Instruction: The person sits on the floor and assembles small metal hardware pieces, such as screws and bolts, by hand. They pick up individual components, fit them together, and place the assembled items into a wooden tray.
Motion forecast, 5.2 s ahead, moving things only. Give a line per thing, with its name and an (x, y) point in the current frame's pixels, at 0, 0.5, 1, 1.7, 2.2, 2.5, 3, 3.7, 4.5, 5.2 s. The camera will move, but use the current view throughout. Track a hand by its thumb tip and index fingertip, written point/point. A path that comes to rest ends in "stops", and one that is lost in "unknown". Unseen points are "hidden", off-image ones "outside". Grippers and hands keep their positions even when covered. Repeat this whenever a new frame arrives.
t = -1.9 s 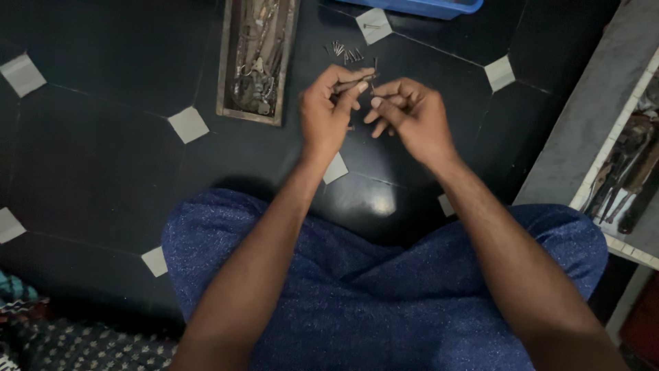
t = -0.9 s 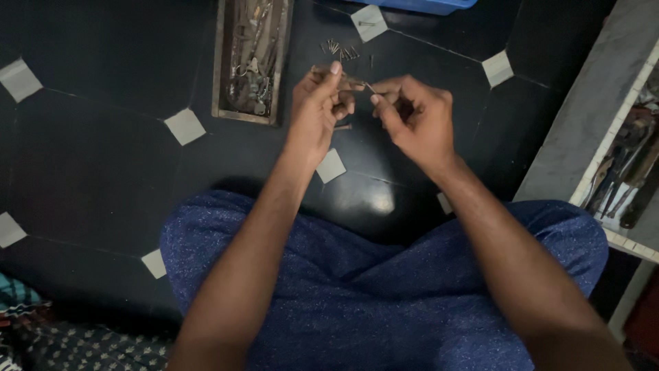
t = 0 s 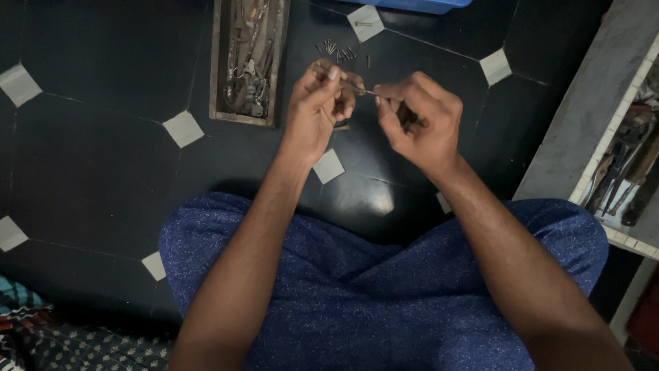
slender metal rod tool: (339, 78) (336, 77) (340, 77) (335, 72) (338, 75) (340, 77) (338, 79) (343, 76) (343, 75) (359, 89)
small thin metal nail: (372, 93) (369, 89) (374, 87) (392, 85) (375, 93) (374, 96) (374, 99) (382, 92) (384, 92) (395, 93)
left hand: (333, 68)/(340, 79) (342, 71)/(339, 77) (347, 72)/(342, 73) (331, 63)/(334, 68) (333, 67)/(341, 74) (335, 68)/(343, 74) (335, 67)/(340, 72) (347, 71)/(343, 71) (344, 71)/(346, 70) (363, 91)/(363, 92)
right hand: (379, 99)/(380, 93) (379, 99)/(379, 95) (386, 91)/(383, 88) (401, 85)/(399, 89) (384, 98)/(387, 98) (383, 103)/(386, 106) (379, 107)/(385, 109) (391, 100)/(394, 104) (393, 98)/(399, 107) (400, 98)/(400, 97)

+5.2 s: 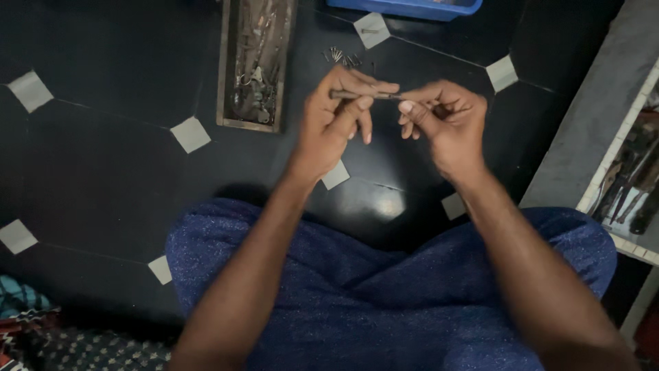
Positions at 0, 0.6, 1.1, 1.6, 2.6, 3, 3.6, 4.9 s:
slender metal rod tool: (361, 95) (368, 102) (355, 91) (351, 90) (355, 89) (361, 100) (396, 159) (363, 101)
small thin metal nail: (397, 98) (396, 102) (393, 95) (392, 94) (394, 97) (401, 100) (440, 138) (387, 103)
left hand: (365, 96)/(366, 97) (368, 103)/(378, 101) (360, 89)/(360, 85) (362, 92)/(361, 84) (355, 86)/(354, 82) (357, 106)/(362, 82) (399, 159)/(401, 148) (356, 102)/(364, 96)
right hand: (403, 103)/(403, 101) (400, 102)/(396, 106) (397, 100)/(402, 95) (396, 99)/(400, 100) (399, 101)/(402, 103) (410, 103)/(412, 103) (453, 140)/(453, 140) (397, 104)/(397, 102)

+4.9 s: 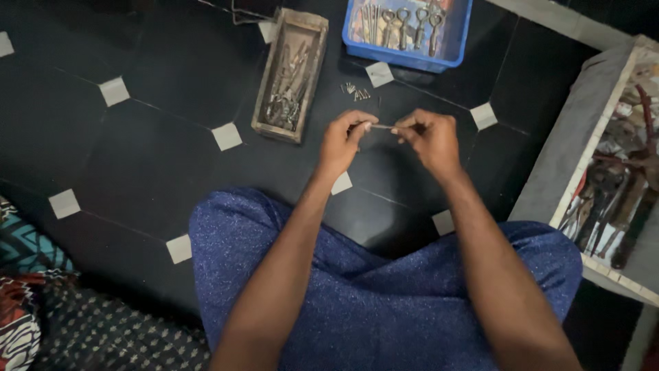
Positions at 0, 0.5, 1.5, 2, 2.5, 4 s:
slender metal rod tool: (373, 126) (367, 120) (353, 107) (354, 104) (363, 113) (352, 109)
small thin metal nail: (391, 128) (386, 120) (385, 105) (387, 100) (383, 110) (379, 110)
left hand: (368, 126)/(374, 122) (361, 118)/(366, 115) (339, 98)/(349, 103) (340, 101)/(349, 101) (357, 114)/(361, 104) (337, 95)/(350, 104)
right hand: (399, 129)/(399, 128) (392, 123)/(392, 117) (394, 109)/(395, 100) (397, 106)/(397, 97) (395, 114)/(391, 107) (386, 116)/(388, 111)

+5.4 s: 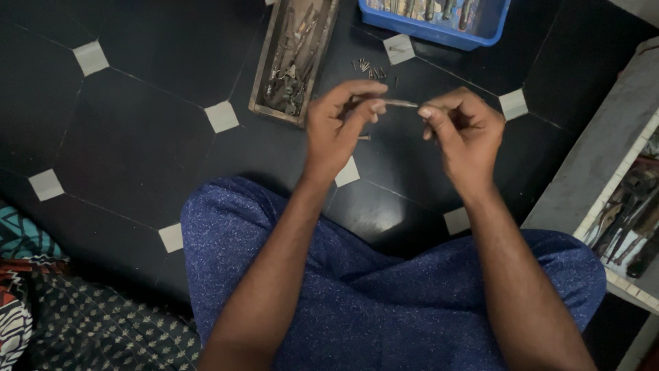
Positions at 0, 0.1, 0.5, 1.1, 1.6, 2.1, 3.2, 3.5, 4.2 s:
slender metal rod tool: (383, 101) (384, 101) (382, 103) (385, 103) (375, 89) (372, 99) (376, 111) (377, 114) (366, 99)
small thin metal nail: (415, 105) (416, 106) (419, 107) (420, 106) (438, 87) (422, 117) (443, 101) (432, 104) (407, 110)
left hand: (377, 101)/(382, 85) (383, 108)/(382, 89) (377, 106)/(378, 95) (380, 103)/(381, 97) (360, 85)/(363, 92) (352, 85)/(363, 96) (390, 127)/(384, 126) (385, 108)/(380, 115) (352, 84)/(357, 98)
right hand: (426, 108)/(428, 114) (426, 107)/(427, 110) (432, 102)/(431, 116) (431, 101)/(431, 115) (451, 90)/(449, 104) (433, 118)/(444, 119) (452, 102)/(460, 102) (440, 106)/(449, 103) (419, 115)/(428, 116)

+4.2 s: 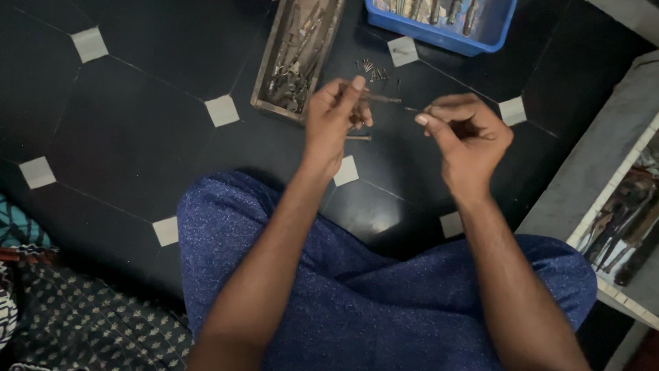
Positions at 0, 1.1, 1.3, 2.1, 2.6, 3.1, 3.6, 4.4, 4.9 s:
slender metal rod tool: (373, 97) (383, 101) (384, 100) (388, 102) (385, 102) (385, 102) (380, 99) (351, 84) (355, 91)
left hand: (360, 81)/(363, 95) (381, 91)/(379, 102) (380, 91)/(382, 99) (387, 93)/(385, 102) (383, 92)/(381, 100) (384, 96)/(385, 96) (378, 91)/(379, 96) (341, 74)/(342, 82) (331, 69)/(342, 87)
right hand: (424, 115)/(434, 116) (423, 111)/(433, 117) (421, 111)/(430, 114) (426, 106)/(423, 116) (420, 106)/(412, 129) (406, 115)/(410, 112) (410, 114)/(402, 118) (438, 92)/(433, 110) (423, 109)/(424, 112)

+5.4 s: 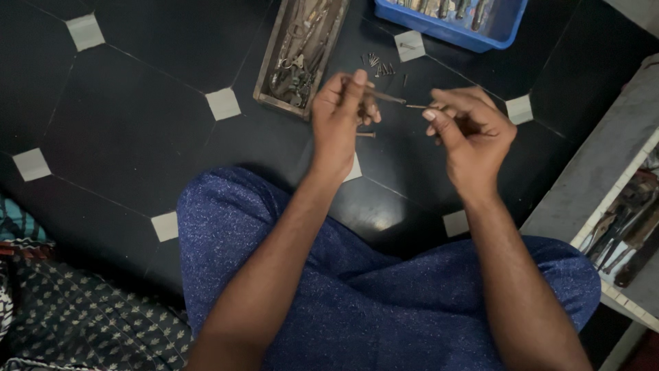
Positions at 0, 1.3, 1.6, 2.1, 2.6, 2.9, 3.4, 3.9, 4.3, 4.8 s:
slender metal rod tool: (375, 93) (375, 100) (376, 97) (385, 93) (400, 110) (394, 112) (386, 115) (382, 110) (386, 105) (397, 102)
small thin metal nail: (417, 106) (407, 118) (411, 137) (428, 103) (427, 101) (434, 98) (426, 115) hidden hidden hidden
left hand: (360, 74)/(366, 92) (375, 81)/(374, 98) (371, 77)/(374, 91) (372, 79)/(385, 86) (413, 114)/(400, 109) (409, 111)/(395, 112) (376, 115)/(387, 106) (369, 116)/(383, 103) (381, 110)/(389, 99) (383, 102)/(391, 98)
right hand: (429, 112)/(434, 97) (423, 120)/(416, 114) (426, 131)/(416, 127) (439, 105)/(437, 101) (438, 105)/(438, 101) (443, 101)/(443, 95) (435, 115)/(431, 106) (437, 115)/(437, 101) (416, 104)/(411, 104) (429, 90)/(416, 104)

